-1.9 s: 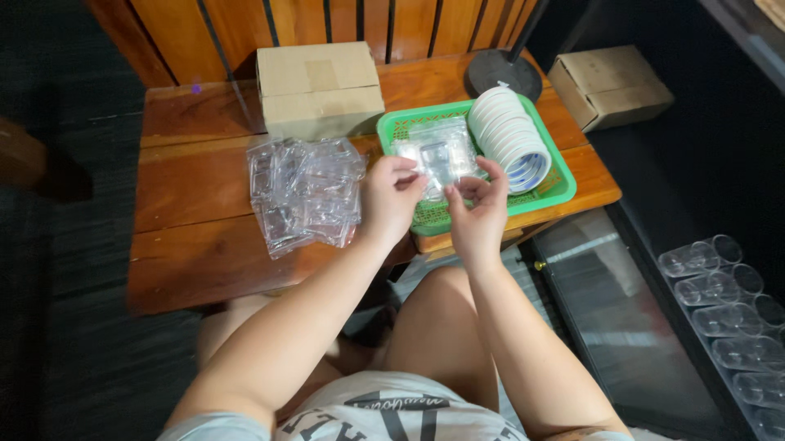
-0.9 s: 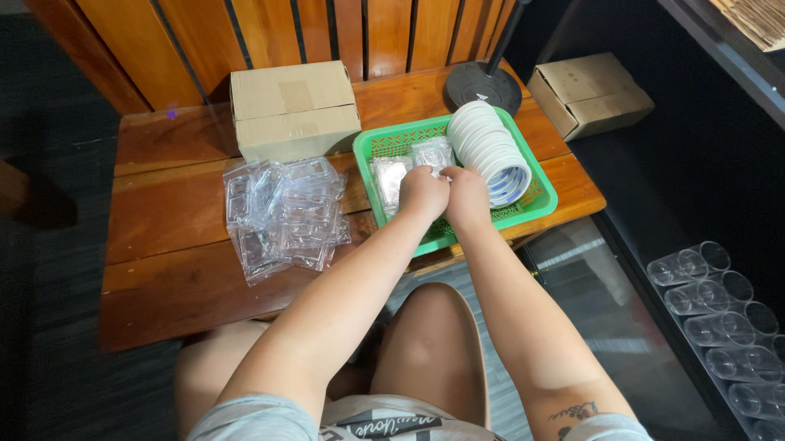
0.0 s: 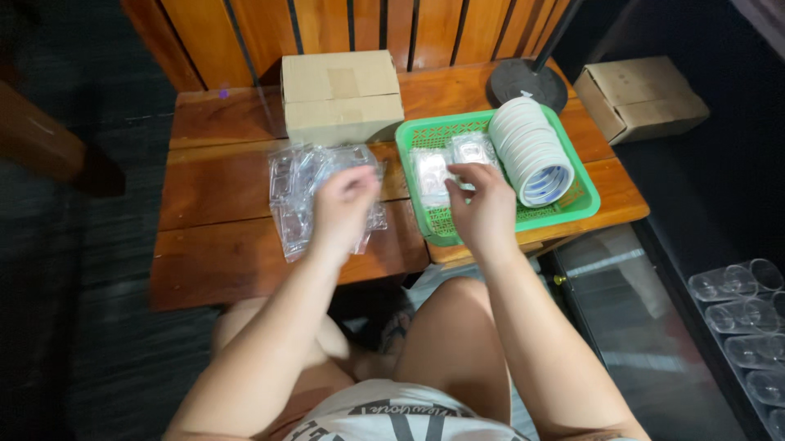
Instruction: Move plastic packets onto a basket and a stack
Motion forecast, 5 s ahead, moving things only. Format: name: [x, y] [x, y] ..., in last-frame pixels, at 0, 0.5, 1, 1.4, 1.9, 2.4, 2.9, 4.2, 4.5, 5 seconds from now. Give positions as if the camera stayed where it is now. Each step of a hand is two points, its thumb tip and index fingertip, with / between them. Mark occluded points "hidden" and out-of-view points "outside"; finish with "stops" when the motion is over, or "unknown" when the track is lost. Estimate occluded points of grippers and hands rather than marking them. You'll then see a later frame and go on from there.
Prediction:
clear packet with red strip: [345, 234] [346, 236] [339, 237] [339, 239] [344, 244] [349, 239] [395, 177] [434, 167] [433, 168] [427, 174]
left hand: [374, 185]/[368, 168] [309, 230]/[302, 221] [308, 235]/[302, 231] [317, 253]/[317, 228] [334, 251]/[337, 238] [338, 241]/[336, 236] [392, 198]/[388, 192] [428, 172]/[428, 181] [430, 173]/[429, 178] [339, 182]/[336, 178]
right hand: [449, 184]/[450, 167] [360, 256]/[358, 241] [360, 252]/[357, 249] [363, 253]/[359, 251] [364, 253]/[362, 252] [366, 259]/[364, 244] [411, 223]/[424, 207] [452, 184]/[448, 172] [449, 182]/[448, 173] [420, 189]/[421, 182]

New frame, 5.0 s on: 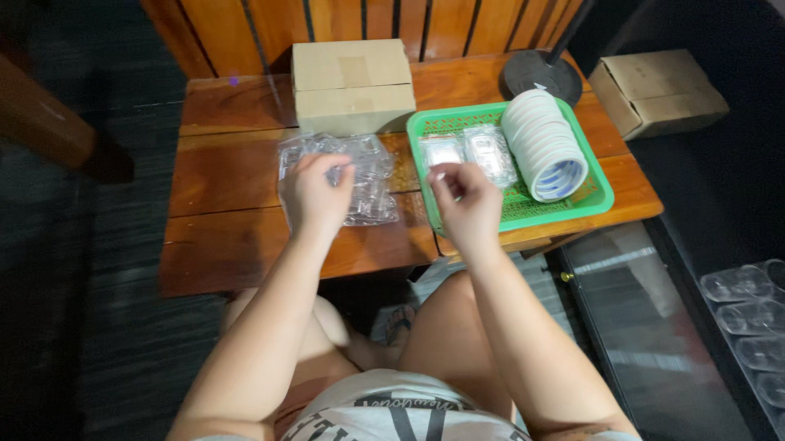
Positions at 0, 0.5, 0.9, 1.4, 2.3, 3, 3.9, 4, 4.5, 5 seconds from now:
clear plastic packet: [370, 206] [355, 206] [358, 205] [357, 208] [350, 230] [353, 223] [449, 151] [453, 149] [451, 149] [465, 156]
left hand: [351, 170]/[348, 165] [343, 230]/[337, 217] [346, 228]/[340, 217] [339, 228]/[341, 217] [350, 225]/[314, 204] [350, 224]/[319, 195] [437, 163]/[438, 153] [443, 160]/[445, 151] [441, 158]/[441, 145] [454, 163]/[459, 151]
right hand: [434, 178]/[435, 171] [378, 236]/[384, 211] [381, 232]/[385, 213] [385, 231]/[383, 220] [365, 247]/[366, 249] [373, 241]/[378, 217] [467, 169]/[477, 151] [473, 165]/[482, 149] [469, 161]/[476, 147] [495, 159]/[493, 145]

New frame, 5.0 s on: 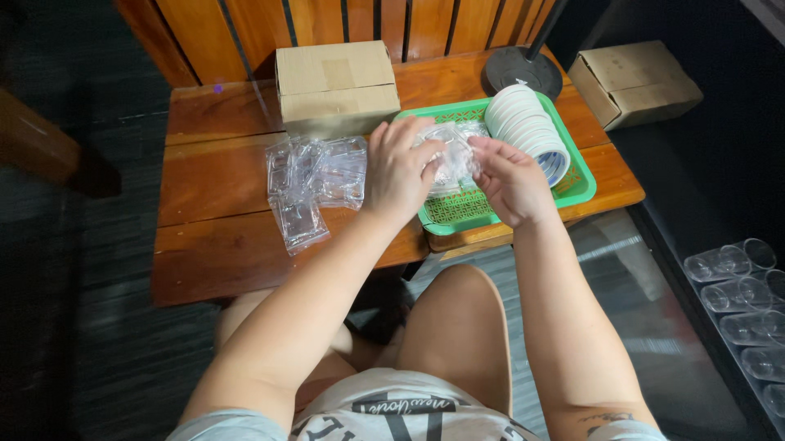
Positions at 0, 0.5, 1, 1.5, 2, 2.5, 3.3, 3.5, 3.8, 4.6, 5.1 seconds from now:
clear plastic packet: [446, 153] [442, 119] [433, 153] [428, 153] stops
clear plastic packet: [299, 224] [299, 224] [299, 224] [299, 224] [299, 224] [301, 227] [312, 223] [322, 225] [328, 228] [333, 233] [415, 189]
left hand: [437, 161]/[441, 149] [437, 123]/[426, 119] [426, 157]/[423, 143] [439, 177]/[431, 170] [415, 181]/[412, 169] [290, 221]/[285, 213] [340, 241]/[340, 238] [351, 244]/[350, 242] [355, 253]/[351, 251] [309, 228]/[302, 209] [392, 193]/[385, 173]
right hand: [477, 155]/[474, 143] [457, 146]/[464, 124] [449, 161]/[452, 145] [442, 165]/[446, 151] [433, 153]/[436, 139] [343, 224]/[341, 215] [343, 228]/[350, 221] [353, 225]/[358, 225] [349, 235]/[353, 229] [354, 237]/[355, 227] [446, 190]/[461, 187]

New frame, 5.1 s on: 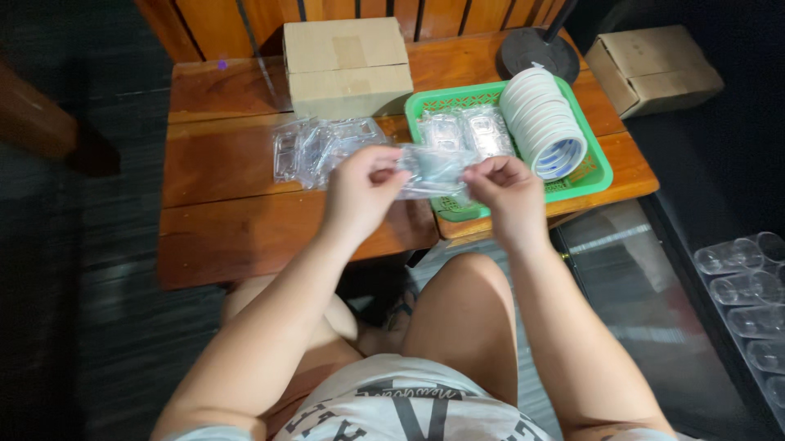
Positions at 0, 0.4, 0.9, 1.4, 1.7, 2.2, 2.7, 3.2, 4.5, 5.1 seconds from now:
clear plastic packet: [434, 172] [492, 168] [493, 183] [493, 185] [477, 189] [477, 189] [477, 189] [477, 189] [477, 189] hidden
clear plastic packet: [287, 152] [287, 152] [287, 152] [287, 152] [287, 152] [289, 153] [290, 147] [308, 164] [457, 158] [484, 184]
left hand: [408, 175]/[401, 155] [473, 170]/[470, 158] [476, 194]/[469, 181] [486, 196]/[472, 185] [426, 176]/[425, 170] [292, 181]/[284, 159] [300, 180]/[298, 151] [309, 176]/[307, 161] [427, 165]/[429, 149] [455, 183]/[454, 193]
right hand: [463, 174]/[478, 171] [515, 161]/[512, 153] [496, 183]/[497, 174] [502, 177]/[495, 177] [476, 167]/[477, 156] [349, 181]/[351, 171] [316, 186]/[316, 176] [304, 175]/[311, 166] [490, 154]/[494, 151] [505, 178]/[507, 169]

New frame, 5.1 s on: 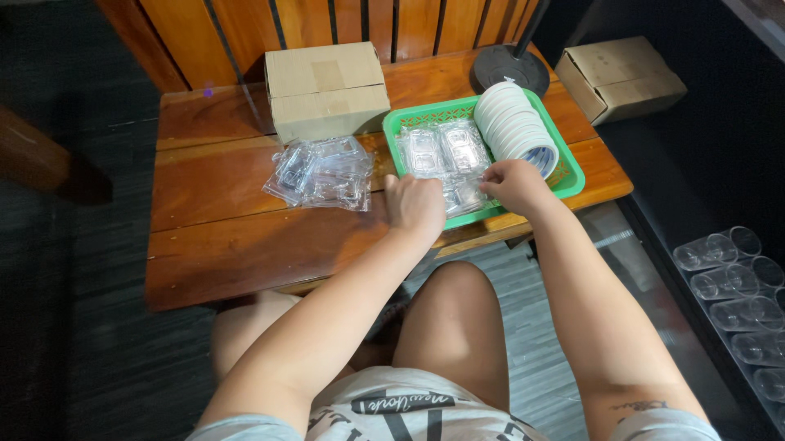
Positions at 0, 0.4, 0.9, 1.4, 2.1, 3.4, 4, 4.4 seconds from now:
clear plastic packet: [290, 174] [290, 174] [290, 174] [289, 174] [288, 174] [302, 174] [337, 156] [429, 163]
left hand: [432, 194]/[433, 204] [446, 188]/[441, 207] [447, 197]/[441, 203] [311, 184]/[310, 180] [287, 203]/[282, 195] [312, 166]/[298, 164] [334, 140]/[318, 138] [408, 160]/[402, 144]
right hand: [482, 187]/[484, 179] [480, 194]/[483, 186] [475, 188]/[479, 176] [371, 175]/[370, 166] [312, 198]/[312, 183] [306, 190]/[314, 180] [360, 170]/[366, 153] [456, 162]/[462, 147]

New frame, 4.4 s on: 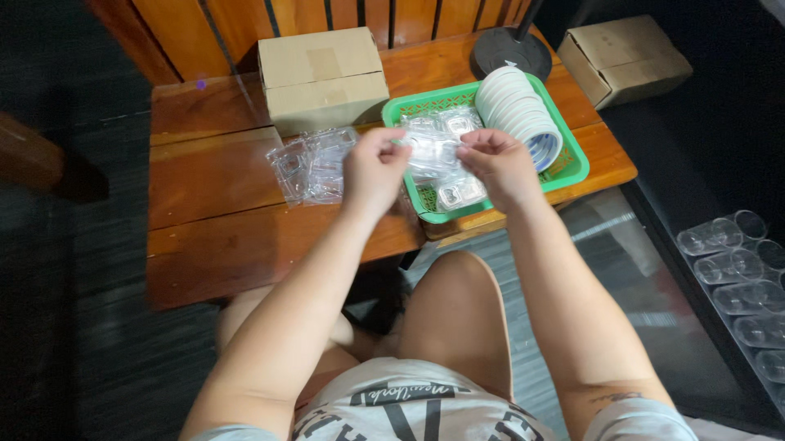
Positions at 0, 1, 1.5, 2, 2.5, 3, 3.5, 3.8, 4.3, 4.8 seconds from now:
clear plastic packet: [430, 154] [473, 181] [454, 190] [454, 190] [454, 190] [454, 190] [454, 190] [454, 190] hidden hidden
clear plastic packet: [293, 169] [293, 169] [293, 169] [296, 166] [301, 166] [299, 174] [350, 153] [429, 148] [472, 184] [469, 186]
left hand: [408, 150]/[401, 134] [449, 187]/[447, 186] [379, 175]/[376, 167] [289, 156]/[283, 140] [301, 161]/[290, 139] [297, 157]/[298, 155] [338, 142]/[345, 136] [400, 168]/[409, 168] [457, 186]/[451, 188] [460, 207]/[443, 204]
right hand: [457, 151]/[463, 136] [484, 180]/[482, 167] [445, 161]/[445, 148] [323, 197]/[328, 192] [311, 199]/[313, 199] [315, 202]/[311, 205] [379, 153]/[366, 154] [460, 152]/[467, 139] [498, 182]/[497, 173] [495, 187]/[491, 185]

